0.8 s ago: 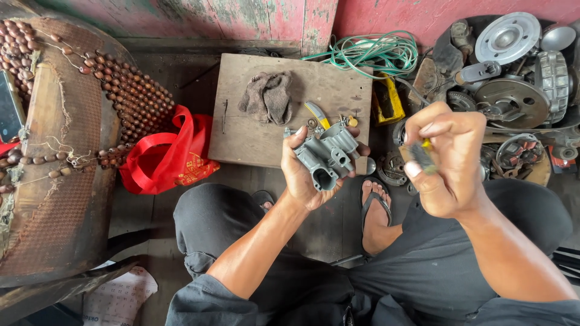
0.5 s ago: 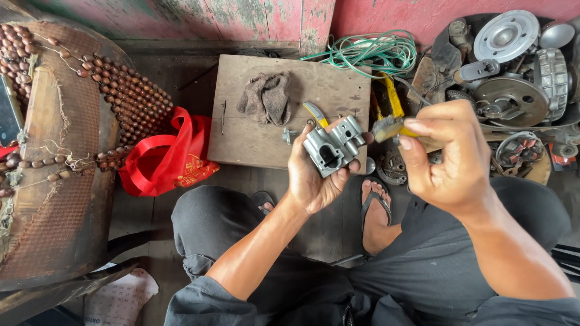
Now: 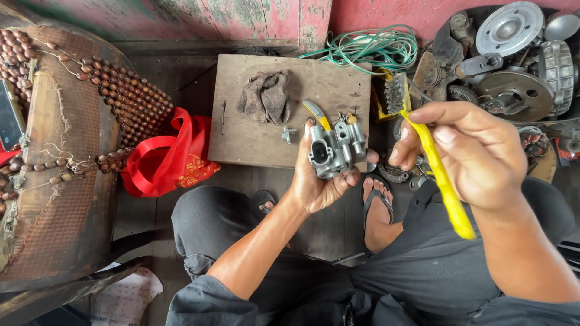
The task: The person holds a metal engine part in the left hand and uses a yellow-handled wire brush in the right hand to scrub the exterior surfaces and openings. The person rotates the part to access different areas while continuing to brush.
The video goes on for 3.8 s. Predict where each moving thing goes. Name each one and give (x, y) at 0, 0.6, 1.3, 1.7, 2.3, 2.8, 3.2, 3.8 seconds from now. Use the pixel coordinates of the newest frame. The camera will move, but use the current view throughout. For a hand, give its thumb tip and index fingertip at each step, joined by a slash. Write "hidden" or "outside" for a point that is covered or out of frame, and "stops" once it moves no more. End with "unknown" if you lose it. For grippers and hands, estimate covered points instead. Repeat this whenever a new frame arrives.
grey metal carburetor body: (335, 148) (349, 154) (350, 155) (350, 156) (351, 158) (342, 141) (329, 139) (319, 133)
yellow-handled wire brush: (432, 158) (475, 163) (416, 170) (402, 173) (502, 150) (459, 129) (409, 144) (394, 129)
left hand: (308, 124)/(367, 136) (320, 130)/(357, 140) (328, 131)/(363, 155) (331, 130)/(362, 166) (328, 132)/(378, 158) (315, 124)/(340, 120) (304, 119)/(322, 121) (288, 116)/(310, 107)
right hand: (442, 136)/(416, 118) (408, 167)/(406, 152) (370, 170)/(376, 161) (358, 174)/(369, 165) (452, 130)/(470, 123) (438, 120)/(431, 108) (389, 152)/(380, 136) (403, 134)/(396, 123)

